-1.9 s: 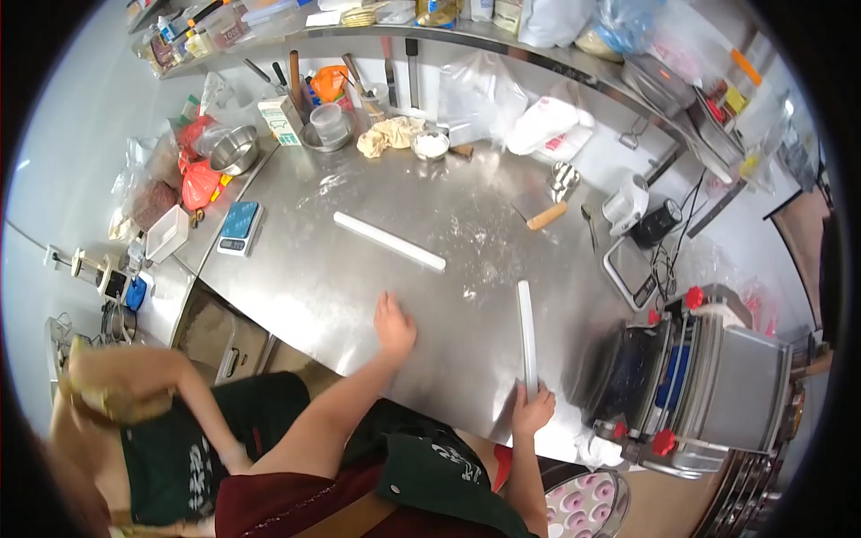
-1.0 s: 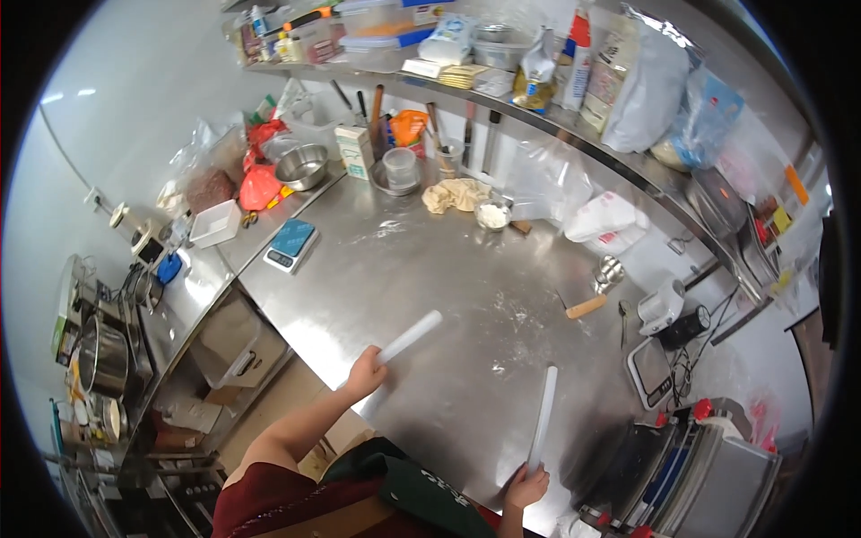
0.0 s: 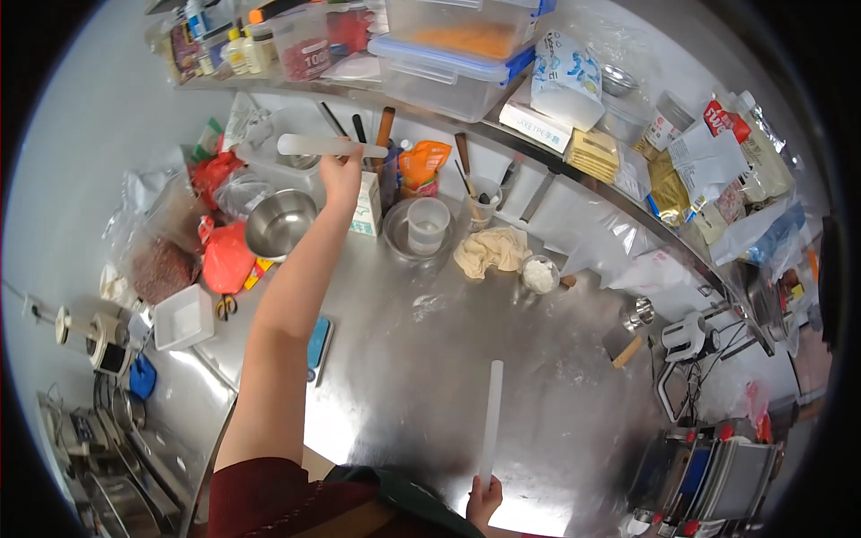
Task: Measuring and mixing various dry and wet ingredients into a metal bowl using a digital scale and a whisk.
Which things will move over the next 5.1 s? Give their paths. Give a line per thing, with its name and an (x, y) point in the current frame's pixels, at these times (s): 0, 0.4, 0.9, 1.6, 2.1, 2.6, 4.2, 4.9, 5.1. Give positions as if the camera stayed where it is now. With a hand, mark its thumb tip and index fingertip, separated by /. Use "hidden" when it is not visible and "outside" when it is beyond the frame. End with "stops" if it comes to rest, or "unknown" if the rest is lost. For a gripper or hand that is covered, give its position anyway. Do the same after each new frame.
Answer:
white plastic rolling pin: (332, 147) (362, 147) (359, 148) (359, 148) (359, 148) hidden hidden hidden hidden
white plastic rolling pin: (491, 426) (494, 391) (444, 207) (419, 148) (369, 144) hidden hidden hidden hidden
digital scale with blue top: (316, 350) (316, 350) (316, 350) (316, 350) (324, 317) (350, 261) stops
left hand: (359, 147)/(348, 140) (374, 160)/(366, 157) (349, 270)/(351, 266) (289, 388)/(277, 373) (305, 351)/(292, 344) (402, 300)/(393, 285) (286, 383)/(271, 374) (303, 399)/(287, 390) (297, 434)/(283, 424)
right hand: (478, 478)/(484, 478) (482, 449)/(492, 446) (456, 257)/(463, 239) (397, 136)/(409, 131) (473, 427)/(482, 419) outside (531, 509)/(522, 529) (547, 468)/(558, 479) (540, 453)/(553, 463)

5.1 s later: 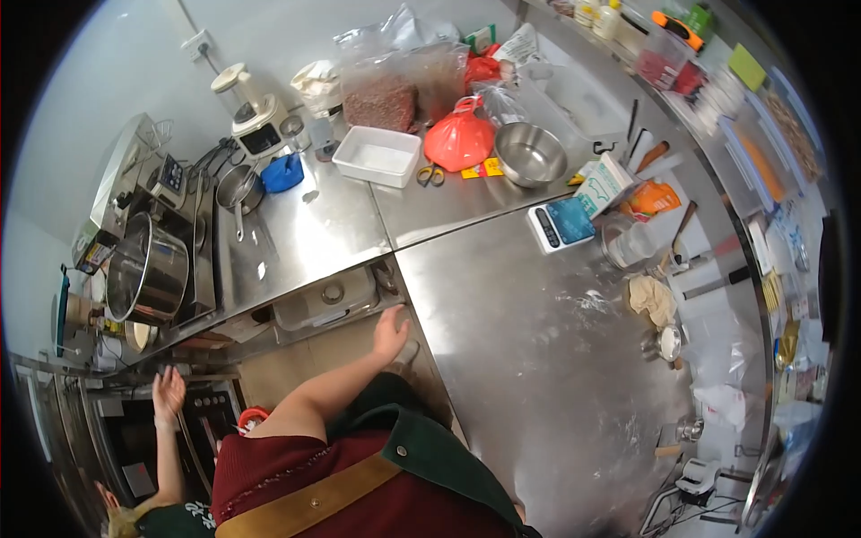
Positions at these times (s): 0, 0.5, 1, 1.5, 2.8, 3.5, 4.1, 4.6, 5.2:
digital scale with blue top: (562, 223) (562, 223) (562, 223) (565, 243) (355, 223) (342, 220) stops
round metal pan of batter: hidden hidden hidden hidden (240, 375) (240, 375) (281, 287) (279, 272) (267, 263)
left hand: (409, 324)/(402, 307) (307, 248)/(296, 242) (295, 271)/(292, 268) (305, 282)/(306, 282) (294, 306)/(297, 308) (303, 360)/(299, 356) (268, 328)/(272, 327) (267, 300)/(268, 297) (249, 281)/(250, 275)
right hand: (555, 480)/(553, 496) (552, 421)/(560, 441) (432, 209)/(452, 194) (573, 249)/(572, 261) (351, 209)/(355, 215) (344, 226)/(352, 219) (300, 259)/(309, 267) (298, 246)/(307, 257) (289, 240)/(296, 252)

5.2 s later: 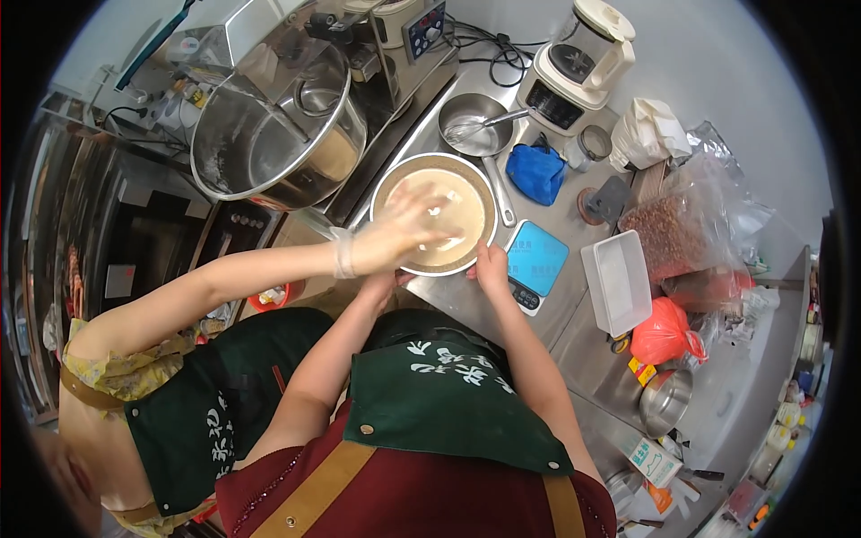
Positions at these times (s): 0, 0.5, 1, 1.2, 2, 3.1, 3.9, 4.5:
round metal pan of batter: (433, 214) (433, 207) (424, 202) stops
white rectangular plastic tray: (618, 282) (618, 282) (617, 275) (595, 267) (548, 254) (565, 261) (565, 261) (581, 284)
gold and silver foil bag: hidden hidden hidden hidden hidden outside (568, 457) (572, 444)
left hand: (409, 252)/(414, 237) (501, 276)/(542, 270) (437, 253)/(474, 228) (425, 261)/(463, 237) (487, 268)/(504, 242) (465, 274)/(476, 255) (497, 255)/(491, 234) (525, 273)/(530, 265)
right hand: (480, 239)/(473, 253) (501, 258)/(507, 255) (605, 313)/(606, 317) (583, 321)/(583, 322) (538, 324)/(545, 319) (602, 315)/(587, 319) (558, 477)/(581, 482) (569, 458)/(574, 455)

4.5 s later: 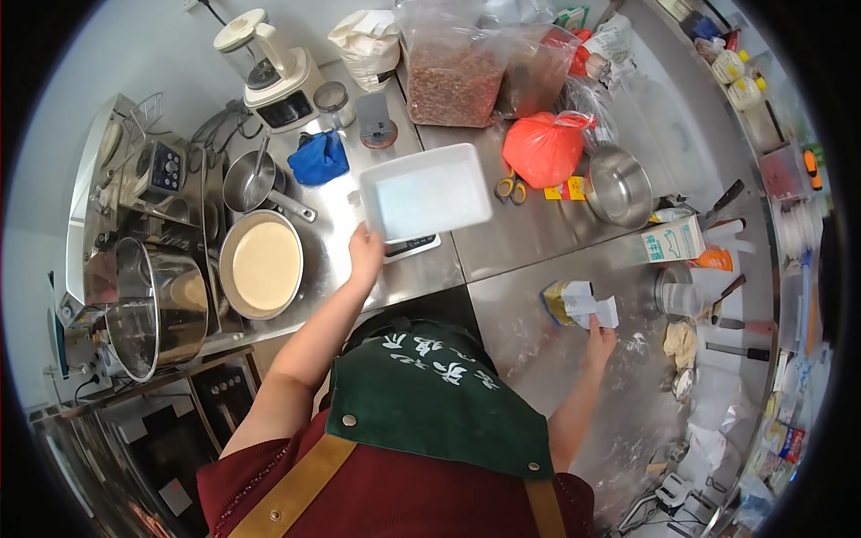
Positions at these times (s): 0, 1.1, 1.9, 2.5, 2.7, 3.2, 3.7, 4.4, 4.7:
round metal pan of batter: (261, 265) (261, 265) (261, 265) (251, 268) (246, 260) (264, 266) (294, 256) (358, 225) (353, 226)
white rectangular plastic tray: (425, 192) (543, 252) stops
gold and silver foil bag: (580, 305) (494, 220) (489, 165) stops
small steel saucepan with whisk: (252, 182) (252, 182) (252, 182) (236, 181) stops
left hand: (375, 233)/(378, 223) (329, 281)/(338, 287) (319, 302)/(337, 278) (338, 241)/(356, 229) (305, 219)/(324, 202) (219, 285)/(241, 268) (254, 300)/(283, 292) (312, 265)/(308, 252) (309, 267)/(305, 253)
right hand: (591, 318)/(596, 310) (528, 226)/(524, 225) (471, 214)/(483, 202) (316, 167)/(322, 163) (317, 159)/(321, 164) (298, 238)/(299, 236) (333, 229)/(332, 225) (414, 203)/(410, 195) (408, 202)/(403, 192)

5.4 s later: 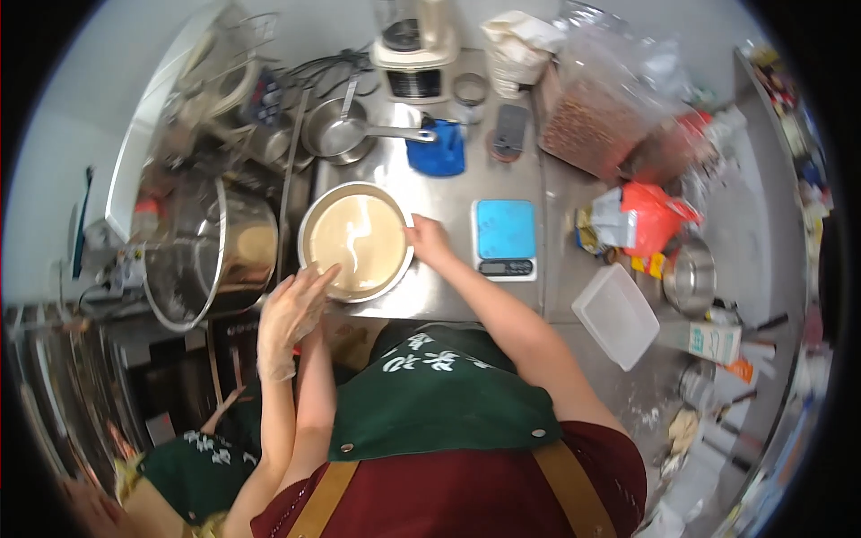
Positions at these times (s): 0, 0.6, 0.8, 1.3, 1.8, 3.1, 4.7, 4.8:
white rectangular plastic tray: (616, 316) (616, 316) (608, 318) (517, 248) (508, 220) stops
left hand: (290, 277)/(308, 264) (358, 290)/(365, 286) (429, 277)/(430, 274) (414, 232)/(412, 220) (392, 280)/(384, 269) (404, 301)/(398, 291) (416, 310)/(413, 301) (421, 310)/(419, 301)
right hand: (405, 229)/(407, 223) (618, 308)/(624, 309) (638, 351)/(645, 354) (567, 253)/(570, 255) (568, 250)/(569, 247) (524, 296)/(526, 293) (606, 230)/(615, 225) (607, 232)/(617, 227)

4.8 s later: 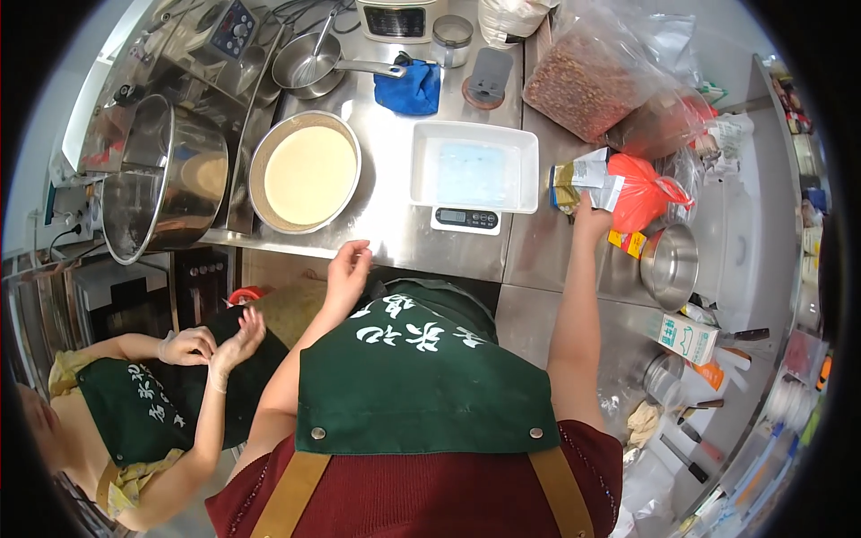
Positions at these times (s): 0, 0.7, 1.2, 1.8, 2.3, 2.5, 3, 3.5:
gold and silver foil bag: (587, 183) (588, 277) (596, 314) (554, 219) (546, 218) (553, 218) (555, 193) (558, 186)
left hand: (369, 254)/(368, 245) (553, 260)/(579, 236) (569, 304)/(572, 298) (506, 205)/(503, 191) (484, 201)/(478, 190) (487, 212)/(483, 208) (378, 242)/(383, 233) (369, 260)/(371, 256)
right hand: (582, 194)/(594, 191) (580, 289)/(588, 276) (576, 305)/(574, 276) (544, 287)/(567, 237) (547, 277)/(575, 233) (549, 264)/(577, 227) (572, 231)/(596, 208) (573, 219)/(594, 197)

